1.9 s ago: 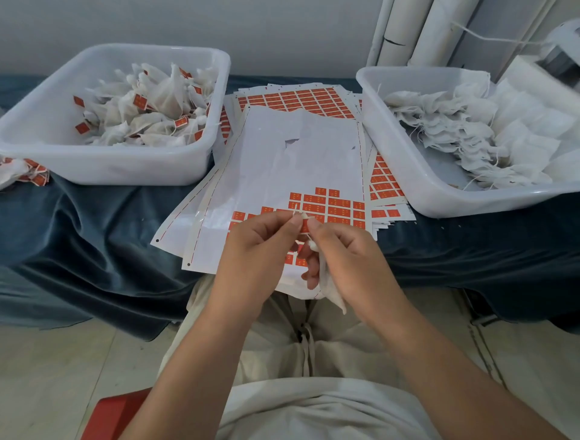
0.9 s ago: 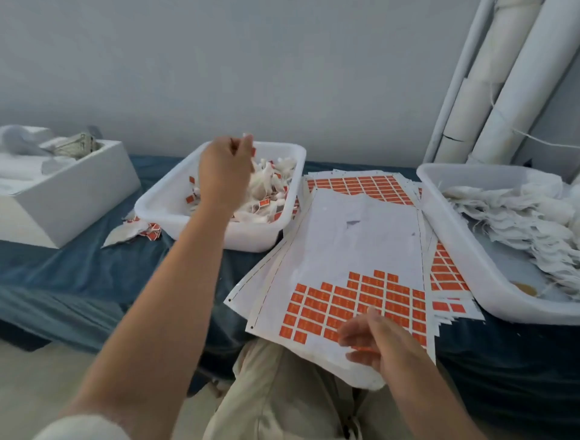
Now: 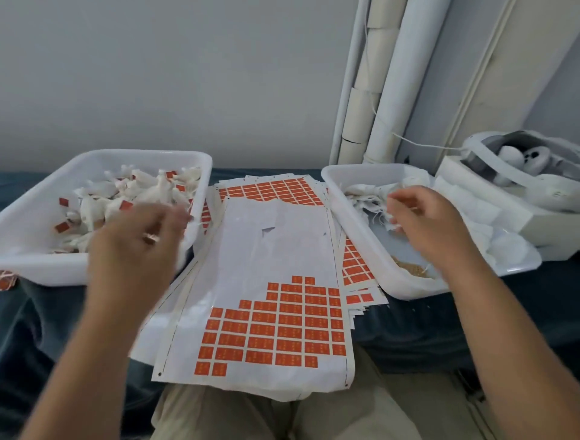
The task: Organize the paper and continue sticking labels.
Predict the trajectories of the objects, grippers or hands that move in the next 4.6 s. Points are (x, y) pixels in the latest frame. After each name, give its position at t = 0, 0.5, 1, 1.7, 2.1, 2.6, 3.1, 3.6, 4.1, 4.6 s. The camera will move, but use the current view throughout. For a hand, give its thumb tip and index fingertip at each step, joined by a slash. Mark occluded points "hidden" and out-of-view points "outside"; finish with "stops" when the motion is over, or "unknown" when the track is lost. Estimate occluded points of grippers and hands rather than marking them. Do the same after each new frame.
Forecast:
white tea bag: hidden hidden (366, 184) (269, 340) (281, 330) (301, 343) (296, 323) (273, 336) (280, 323) (302, 374)
left hand: (177, 202)/(187, 220) (261, 295)/(271, 302) (255, 289)/(267, 299) (301, 312)/(297, 308) (300, 320)/(305, 337) (317, 344)/(302, 368) (296, 312)/(317, 319) (263, 294)/(293, 312) (286, 311)/(285, 337) (317, 362)/(309, 388)
right hand: (388, 198)/(385, 198) (340, 185)/(345, 199) (378, 129)/(371, 144) (303, 263)/(295, 282) (377, 262)/(363, 281) (379, 263)/(370, 266) (308, 300)/(297, 316) (305, 303)/(294, 316) (293, 325)/(295, 323) (289, 335)/(294, 337)

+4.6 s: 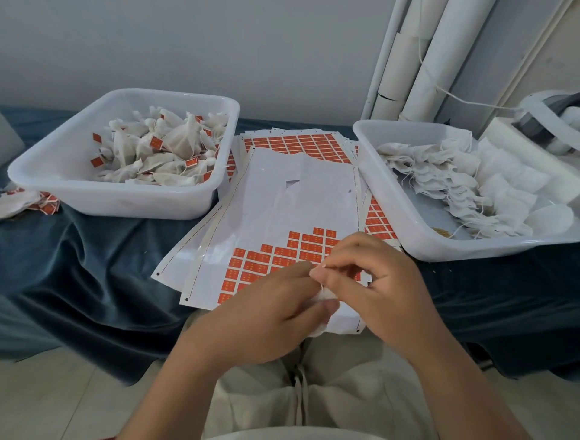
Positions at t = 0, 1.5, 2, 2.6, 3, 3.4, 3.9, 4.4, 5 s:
white tea bag: (321, 307) (287, 301) (284, 299) (293, 300) (320, 297) (314, 287) (315, 286) (306, 280) (316, 274)
left hand: (336, 298)/(326, 321) (315, 252)/(307, 296) (316, 253)/(301, 294) (320, 261)/(319, 295) (334, 269)/(331, 279) (314, 244)/(325, 272) (319, 244)/(326, 271) (325, 248)/(321, 267) (313, 248)/(319, 262)
right hand: (312, 270)/(317, 272) (318, 272)/(302, 293) (321, 273)/(319, 274) (329, 280)/(329, 287) (338, 273)/(341, 287) (334, 270)/(325, 279) (332, 250)/(321, 282) (327, 258)/(351, 284) (353, 231)/(357, 259)

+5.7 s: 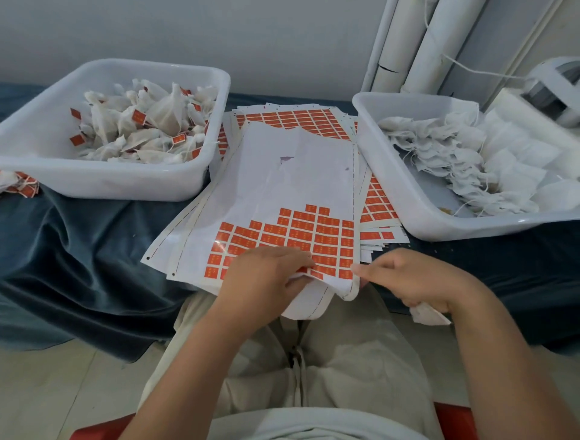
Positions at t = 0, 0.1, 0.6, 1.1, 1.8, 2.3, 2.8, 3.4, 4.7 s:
white tea bag: (429, 314) (411, 310) (353, 301) (360, 304) (359, 295) (413, 256) (348, 311) (365, 312) (297, 317)
sheet of orange labels: (281, 206) (278, 202) (265, 201) (266, 202) (268, 205) (277, 202) stops
small orange label: hidden hidden hidden hidden hidden hidden (305, 247) (315, 263) (318, 243)
left hand: (313, 280)/(314, 261) (305, 264)/(306, 250) (308, 254)/(300, 242) (310, 260)/(306, 251) (290, 231)/(293, 232) (260, 207)/(269, 210) (306, 226)/(314, 236) (314, 250)/(316, 250) (319, 234)/(326, 247)
right hand: (349, 262)/(355, 288) (345, 254)/(346, 278) (322, 247)/(314, 239) (334, 243)/(321, 246) (318, 252)/(314, 235) (420, 218)/(394, 199) (305, 254)/(295, 262) (309, 258)/(312, 271) (324, 238)/(313, 240)

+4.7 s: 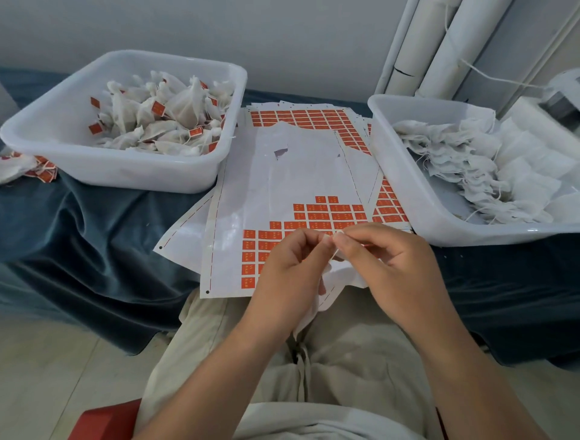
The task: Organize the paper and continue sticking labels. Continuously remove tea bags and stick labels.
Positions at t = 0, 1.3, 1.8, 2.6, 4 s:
white tea bag: (308, 313) (281, 305) (287, 310) (306, 304) (149, 105)
small orange label: (332, 241) (335, 257) (339, 260) (326, 246) (139, 89)
left hand: (333, 232)/(339, 246) (333, 249)/(340, 259) (333, 239)/(340, 254) (319, 237)/(328, 249) (325, 244)/(307, 270)
right hand: (339, 237)/(328, 238) (337, 233)/(325, 245) (353, 220)/(330, 232) (331, 243)/(329, 260) (468, 164)/(475, 170)

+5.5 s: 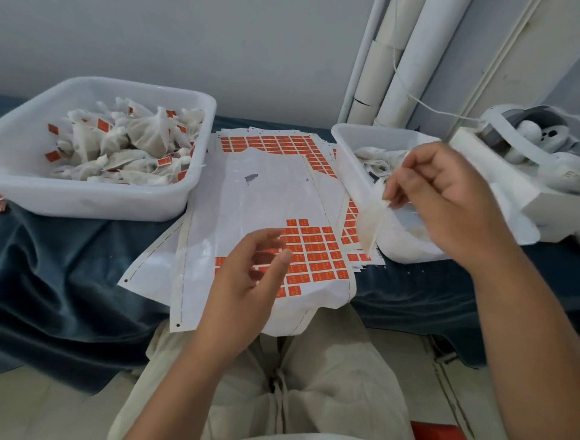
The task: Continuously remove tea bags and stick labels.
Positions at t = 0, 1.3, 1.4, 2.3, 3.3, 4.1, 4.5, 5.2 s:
white tea bag: (372, 220) (309, 294) (313, 301) (284, 281) (273, 336) (269, 317) (264, 319) (266, 313)
left hand: (287, 253)/(284, 232) (314, 285)/(316, 299) (320, 289)/(318, 302) (280, 248)/(307, 246) (300, 291)/(289, 331) (297, 269)/(289, 308) (294, 274)/(287, 309) (291, 261)/(281, 303)
right hand: (402, 169)/(398, 171) (373, 222)/(367, 223) (363, 228)/(358, 229) (306, 264)/(298, 263) (291, 279)/(282, 288) (304, 280)/(297, 289) (304, 282)/(301, 302) (309, 268)/(308, 275)

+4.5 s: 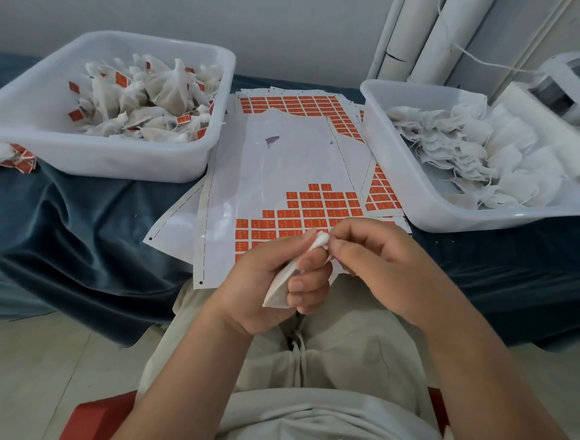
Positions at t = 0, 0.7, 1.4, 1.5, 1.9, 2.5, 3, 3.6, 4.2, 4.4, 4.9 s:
white tea bag: (287, 277) (288, 272) (309, 269) (305, 264) (310, 261) (329, 275) (322, 326) (314, 304) (318, 295) (319, 293) (321, 288)
left hand: (319, 233)/(311, 267) (316, 220)/(304, 262) (313, 216)/(318, 240) (302, 210)/(309, 235) (329, 217)/(333, 235) (317, 227)/(336, 255) (292, 261)/(289, 229) (317, 251)/(306, 221) (302, 231)/(309, 232) (308, 241)/(300, 229) (295, 231)/(301, 236)
right hand: (330, 241)/(325, 262) (334, 229)/(333, 236) (334, 247)/(332, 265) (340, 245)/(337, 260) (356, 210)/(354, 211) (354, 220)/(356, 225) (328, 225)/(332, 259) (315, 241)/(305, 244) (317, 241)/(317, 247) (316, 243)/(318, 252) (313, 249)/(321, 215)

